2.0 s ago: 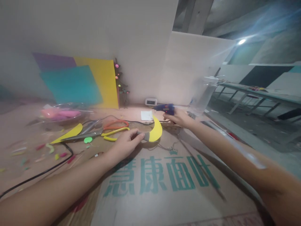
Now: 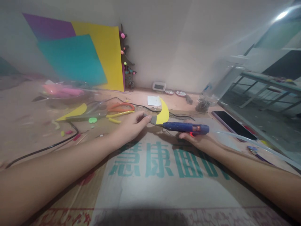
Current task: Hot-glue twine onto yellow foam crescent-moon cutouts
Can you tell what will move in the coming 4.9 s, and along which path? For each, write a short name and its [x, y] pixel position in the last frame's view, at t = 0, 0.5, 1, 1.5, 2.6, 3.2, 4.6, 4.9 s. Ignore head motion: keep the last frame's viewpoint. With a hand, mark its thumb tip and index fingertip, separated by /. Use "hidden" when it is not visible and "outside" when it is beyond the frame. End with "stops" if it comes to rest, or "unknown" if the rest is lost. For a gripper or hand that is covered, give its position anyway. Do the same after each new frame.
yellow foam crescent with grey tip: [164, 113] [165, 113] [165, 113] [165, 113] [166, 114] [167, 113] [168, 118] [169, 120]
blue hot glue gun: [187, 128] [188, 128] [188, 128] [189, 127] [190, 126] [190, 125] [210, 106] [210, 94]
right hand: [176, 133]/[182, 133] [176, 133]/[182, 134] [176, 132]/[183, 133] [177, 131]/[182, 132] [177, 131]/[181, 132] [178, 130]/[182, 131] [201, 110]/[192, 123] [198, 100]/[192, 108]

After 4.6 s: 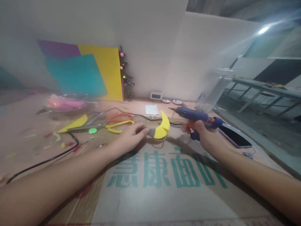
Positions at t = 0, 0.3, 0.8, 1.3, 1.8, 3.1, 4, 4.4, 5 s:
yellow foam crescent with grey tip: [164, 127] [165, 128] [165, 128] [165, 127] [158, 112] [155, 111] [164, 122] [164, 132] [165, 137]
blue hot glue gun: [198, 117] [197, 107] [161, 100] [160, 103] [159, 106] stops
length of twine: [173, 144] [173, 144] [173, 144] [173, 144] hidden hidden [156, 139] [158, 133] [159, 133]
left hand: [150, 129]/[145, 136] [151, 130]/[145, 138] [151, 130]/[145, 137] [151, 129]/[145, 137] [145, 119]/[141, 128] [147, 124]/[145, 128] [152, 135]/[150, 139] [154, 139]/[150, 142] [154, 142]/[152, 146]
right hand: [193, 120]/[186, 131] [190, 110]/[185, 117] [159, 103]/[162, 105] [163, 107]/[164, 108] [165, 122]/[157, 118] [157, 138]/[154, 136] [160, 139]/[158, 139] [163, 131]/[162, 131] [164, 130]/[161, 130]

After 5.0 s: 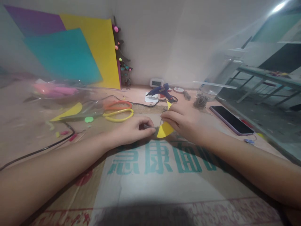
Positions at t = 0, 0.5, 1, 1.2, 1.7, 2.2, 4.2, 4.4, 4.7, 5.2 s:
yellow foam crescent with grey tip: [167, 125] [176, 131] [179, 134] [180, 136] [173, 117] [176, 122] [161, 103] [160, 100] [166, 107] [168, 106]
length of twine: [162, 121] [164, 120] [163, 121] [162, 122] [163, 113] [165, 112] [179, 111] [179, 111] hidden hidden
left hand: [155, 131]/[153, 134] [157, 136]/[154, 139] [158, 140]/[155, 141] [158, 140]/[156, 142] [157, 127]/[154, 131] [159, 130]/[153, 135] [152, 115]/[148, 120] [149, 113]/[147, 117] [154, 120]/[150, 125] [154, 121]/[152, 122]
right hand: [166, 118]/[163, 118] [174, 105]/[170, 107] [170, 105]/[169, 106] [167, 107]/[166, 109] [164, 118]/[157, 107] [161, 131]/[156, 125] unknown

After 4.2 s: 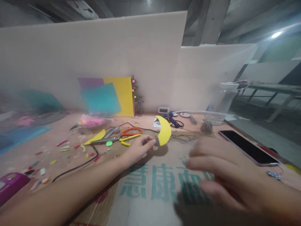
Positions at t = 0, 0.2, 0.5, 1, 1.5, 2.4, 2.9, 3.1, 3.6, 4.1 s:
yellow foam crescent with grey tip: [165, 131] [164, 129] [169, 135] [171, 134] [168, 136] [168, 137] [168, 137] [169, 136] [170, 134] [169, 136]
left hand: [157, 141]/[155, 146] [155, 140]/[154, 143] [159, 146]/[157, 150] [159, 146]/[158, 148] [160, 149]/[158, 152] [159, 145]/[158, 149] [158, 145]/[157, 147] [156, 140]/[153, 143] [157, 141]/[157, 146] [159, 146]/[158, 147]

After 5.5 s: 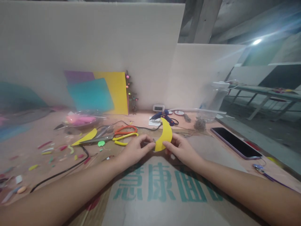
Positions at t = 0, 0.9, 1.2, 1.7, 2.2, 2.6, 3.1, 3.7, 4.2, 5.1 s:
yellow foam crescent with grey tip: [166, 134] [170, 137] [169, 136] [165, 160] [164, 162] [164, 163] [162, 160] stops
length of twine: hidden hidden hidden [167, 136] [163, 143] [163, 144] [163, 144] [163, 144] [172, 141] [167, 149]
left hand: [155, 143]/[154, 145] [153, 137]/[152, 142] [150, 133]/[151, 138] [152, 141]/[153, 137] [154, 143]/[156, 140] [155, 141]/[151, 149] stops
right hand: [162, 142]/[162, 141] [169, 134]/[169, 138] [167, 139]/[168, 144] [169, 138]/[164, 133] [162, 143]/[161, 144] [163, 142]/[163, 147] [164, 140]/[167, 146] [163, 143]/[163, 149] [181, 134]/[179, 135] [166, 120]/[168, 118]

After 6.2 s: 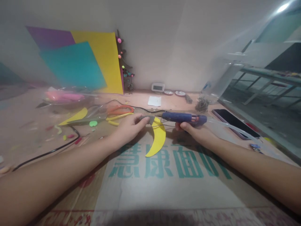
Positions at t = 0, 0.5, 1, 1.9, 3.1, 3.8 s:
blue hot glue gun: [185, 118] [180, 125] [180, 126] [180, 126] [181, 125] [181, 123]
right hand: [177, 123]/[178, 129] [173, 130]/[177, 129] [173, 130]/[178, 131] [172, 131]/[177, 131] [173, 130]/[179, 131] [172, 127]/[176, 127]

